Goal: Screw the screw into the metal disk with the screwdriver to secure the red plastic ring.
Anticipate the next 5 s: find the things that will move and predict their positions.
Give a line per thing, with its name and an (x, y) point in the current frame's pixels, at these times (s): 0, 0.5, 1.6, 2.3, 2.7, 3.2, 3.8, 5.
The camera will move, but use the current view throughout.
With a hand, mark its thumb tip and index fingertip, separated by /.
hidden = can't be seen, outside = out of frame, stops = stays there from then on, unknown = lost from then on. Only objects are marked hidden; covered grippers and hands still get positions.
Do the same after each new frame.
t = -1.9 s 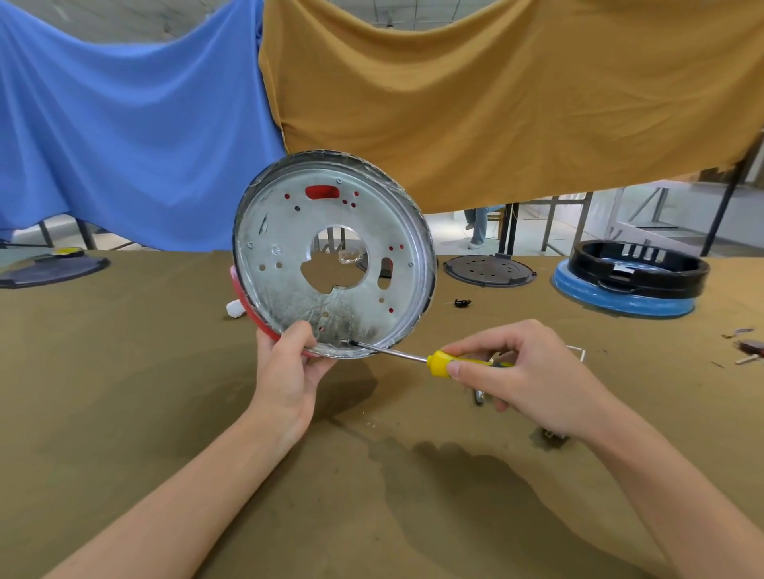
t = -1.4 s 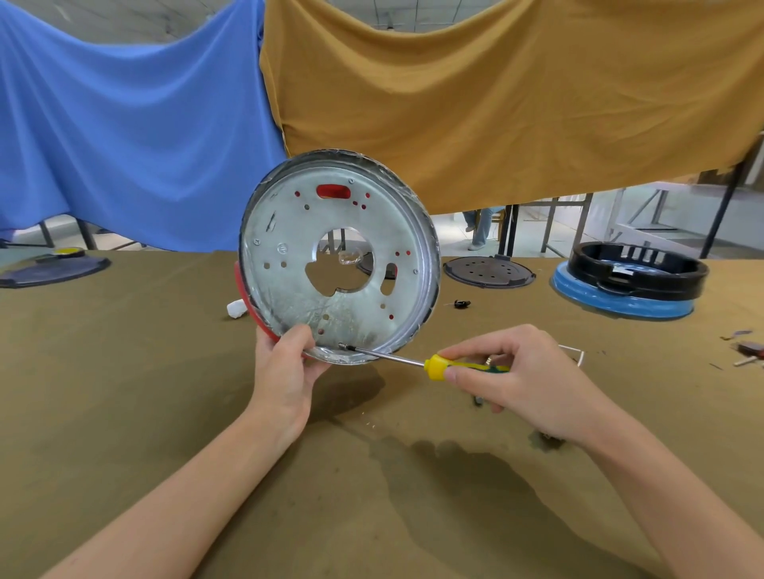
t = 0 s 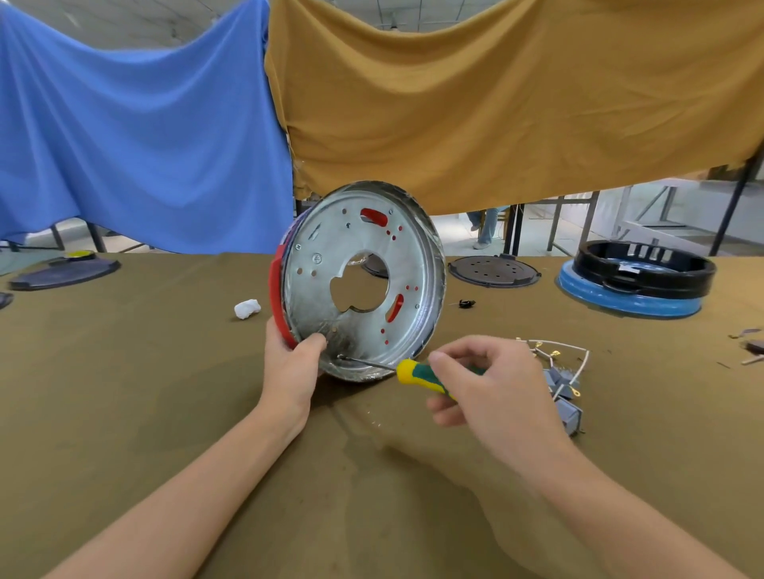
metal disk with red plastic ring: (358, 282) (356, 281) (353, 280) (349, 279) (347, 278) stops
green and yellow screwdriver: (409, 372) (407, 373) (417, 372) (416, 362) (416, 360) (420, 357) (426, 359) (419, 358)
left hand: (324, 345)/(310, 307) (329, 339)/(306, 308) (327, 337)/(306, 314) (324, 338)/(303, 316) (329, 335)/(306, 313) (334, 334)/(307, 313) (342, 338)/(311, 314) (332, 325)/(306, 308)
right hand: (432, 354)/(426, 361) (419, 370)/(427, 369) (444, 353)/(448, 377) (447, 374)/(455, 356) (451, 374)/(456, 350) (450, 364)/(459, 346) (457, 349)/(471, 357) (447, 356)/(459, 348)

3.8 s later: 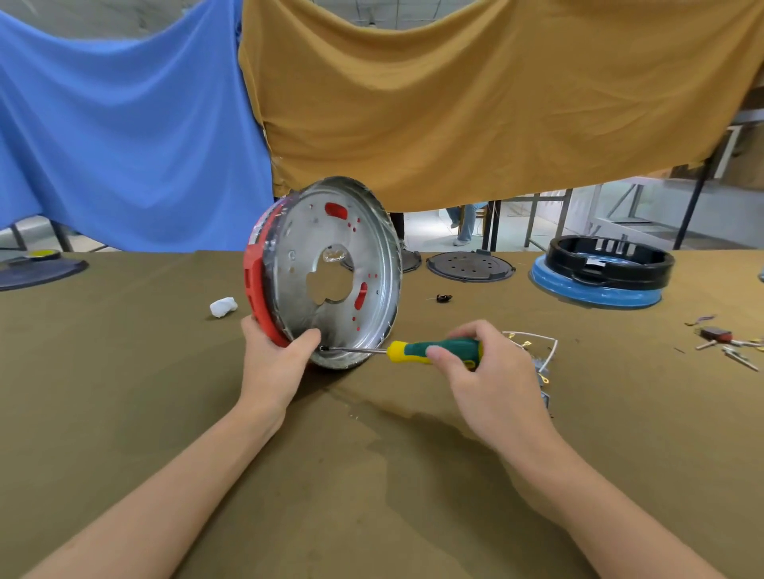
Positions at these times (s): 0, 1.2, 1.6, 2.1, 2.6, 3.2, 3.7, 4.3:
metal disk with red plastic ring: (325, 273) (320, 272) (331, 275) (332, 275) (335, 274) (338, 274) (329, 271) (291, 265)
green and yellow screwdriver: (401, 351) (394, 351) (397, 362) (392, 365) (393, 370) (396, 373) (387, 370) (468, 316)
small screw: (323, 349) (319, 347) (322, 348) (321, 347) (323, 347) (325, 347) (317, 347) (304, 338)
left hand: (319, 333)/(288, 310) (309, 320)/(283, 304) (315, 324)/(291, 306) (308, 326)/(287, 304) (314, 331)/(293, 304) (315, 338)/(297, 307) (300, 327)/(283, 306) (274, 326)/(256, 312)
right hand: (431, 340)/(445, 347) (421, 347)/(433, 340) (429, 342)/(445, 380) (408, 363)/(428, 371) (416, 358)/(426, 379) (421, 359)/(430, 381) (417, 353)/(428, 372) (492, 328)/(475, 318)

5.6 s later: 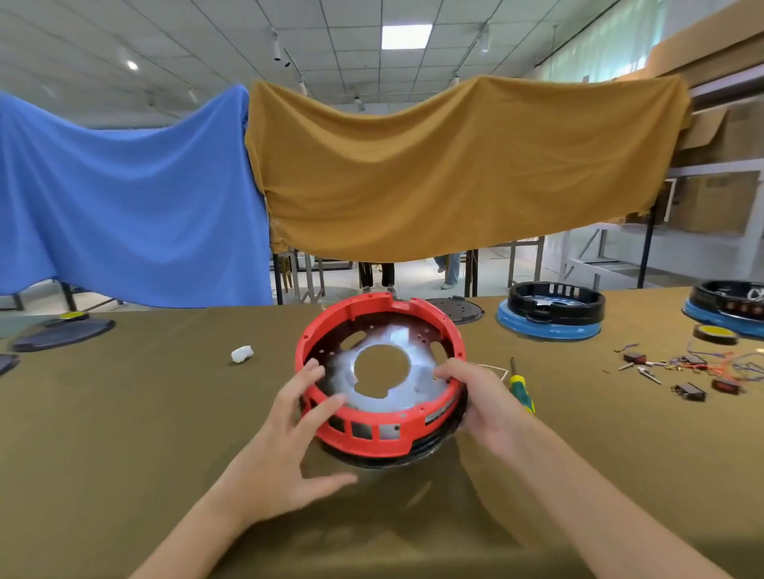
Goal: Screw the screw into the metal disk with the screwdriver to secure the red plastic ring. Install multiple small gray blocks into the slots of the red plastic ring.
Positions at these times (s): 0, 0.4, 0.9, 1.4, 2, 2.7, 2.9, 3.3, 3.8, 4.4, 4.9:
metal disk with red plastic ring: (381, 377) (371, 364) (368, 404) (349, 420) (355, 390) stops
small gray block: (485, 411) (485, 411) (485, 411) (485, 411) (481, 414) (418, 376) (416, 383) (406, 378) (400, 382) (414, 368) (409, 380)
left hand: (352, 464)/(345, 390) (304, 386)/(293, 352) (294, 374)/(298, 407) (281, 387)/(268, 410) (339, 400)/(331, 424) (407, 384)/(398, 362) (416, 384)/(408, 376) (414, 388)/(404, 353) (403, 377)/(398, 386) (401, 378)/(397, 359) (403, 386)/(406, 363)
right hand: (430, 378)/(432, 372) (442, 376)/(431, 324) (418, 352)/(410, 368) (432, 340)/(430, 348) (481, 430)/(470, 413) (429, 358)/(402, 379) (423, 360)/(399, 392) (408, 377)/(389, 387) (402, 398)/(393, 375) (422, 371)/(412, 359) (410, 395)/(406, 368)

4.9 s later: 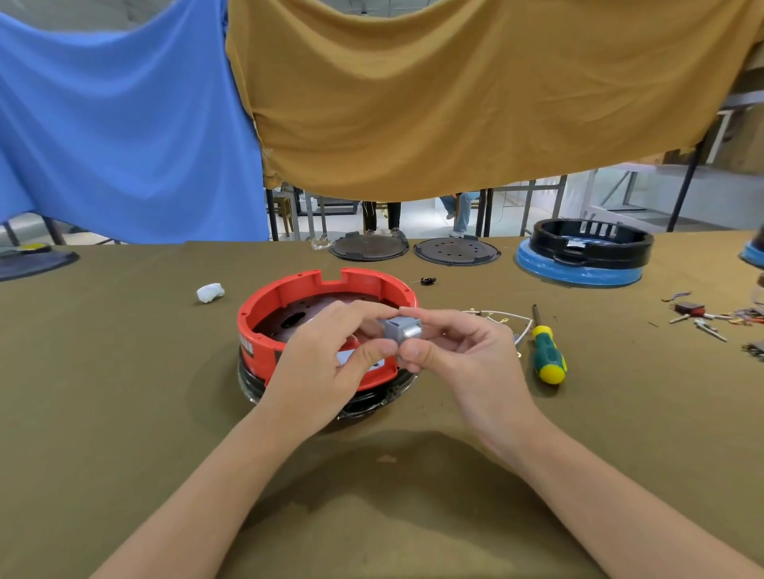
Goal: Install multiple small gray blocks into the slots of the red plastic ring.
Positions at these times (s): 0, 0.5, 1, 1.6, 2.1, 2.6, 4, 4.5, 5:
metal disk with red plastic ring: (328, 340) (328, 342) (325, 344) (327, 344) (332, 344) (338, 343) (349, 338) stops
small gray block: (402, 328) (403, 348) (387, 366) (382, 359) (386, 366) (381, 369) (375, 362) stops
left hand: (394, 336)/(400, 304) (376, 339)/(352, 359) (354, 332)/(343, 358) (383, 361)/(369, 355) (381, 353)/(371, 351) (374, 354)/(370, 352) (362, 351)/(348, 356) (363, 370)/(351, 354) (361, 366)/(351, 354)
right hand: (404, 349)/(400, 311) (408, 349)/(400, 330) (393, 365)/(387, 345) (392, 356)/(391, 347) (391, 350)/(392, 347) (380, 350)/(376, 334) (381, 348)/(377, 338) (388, 363)/(377, 335) (381, 363)/(377, 336)

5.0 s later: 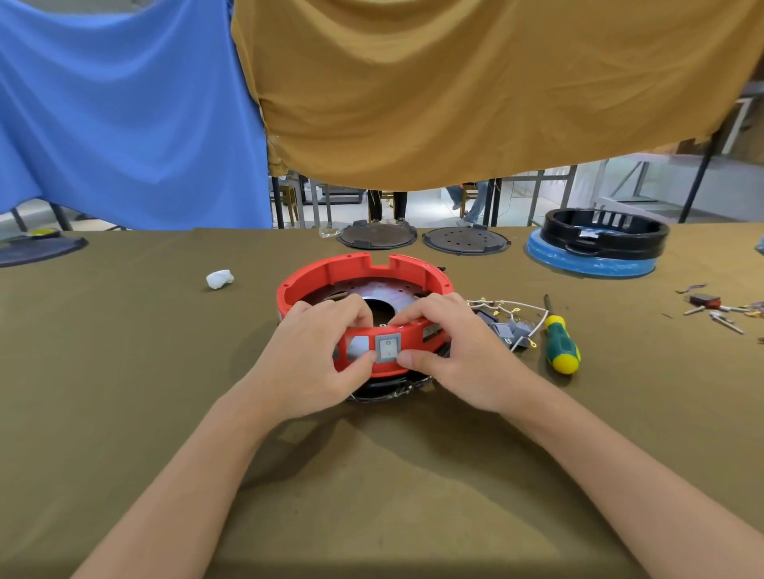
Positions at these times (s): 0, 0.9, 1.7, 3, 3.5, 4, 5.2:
small gray block: hidden hidden (498, 305) (410, 316) (415, 331) (413, 321) (399, 341)
left hand: (375, 352)/(365, 340) (388, 346)/(366, 343) (367, 323)/(365, 319) (409, 326)/(404, 319) (417, 343)/(409, 312) (401, 331)/(409, 298) (371, 339)/(381, 325)
right hand: (394, 350)/(390, 323) (392, 348)/(394, 323) (491, 312)/(494, 295) (419, 317)/(403, 315) (428, 303)/(396, 342) (405, 340)/(412, 312) (407, 338)/(404, 324)

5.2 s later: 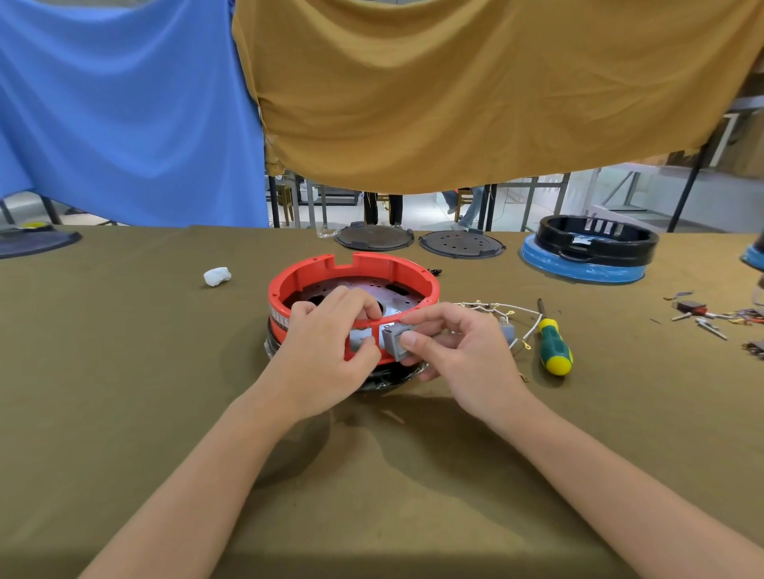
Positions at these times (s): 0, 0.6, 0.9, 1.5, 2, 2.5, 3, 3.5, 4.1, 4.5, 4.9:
metal disk with red plastic ring: (353, 321) (358, 322) (357, 323) (361, 322) (364, 322) (366, 323) stops
left hand: (370, 338)/(380, 324) (392, 340)/(387, 325) (390, 334)/(388, 325) (389, 325)/(388, 329) (389, 324)/(389, 331) (385, 325)/(389, 332) (384, 327)/(392, 330) (387, 355)/(397, 327) (383, 328)/(387, 330) (387, 333)/(382, 336) (392, 332)/(375, 333)
right hand: (405, 337)/(403, 323) (402, 334)/(408, 328) (399, 332)/(405, 300) (400, 327)/(396, 309) (397, 328)/(396, 312) (394, 321)/(395, 318) (396, 324)/(396, 318) (406, 346)/(397, 312) (403, 327)/(398, 313) (419, 327)/(404, 310) (400, 343)/(397, 316)

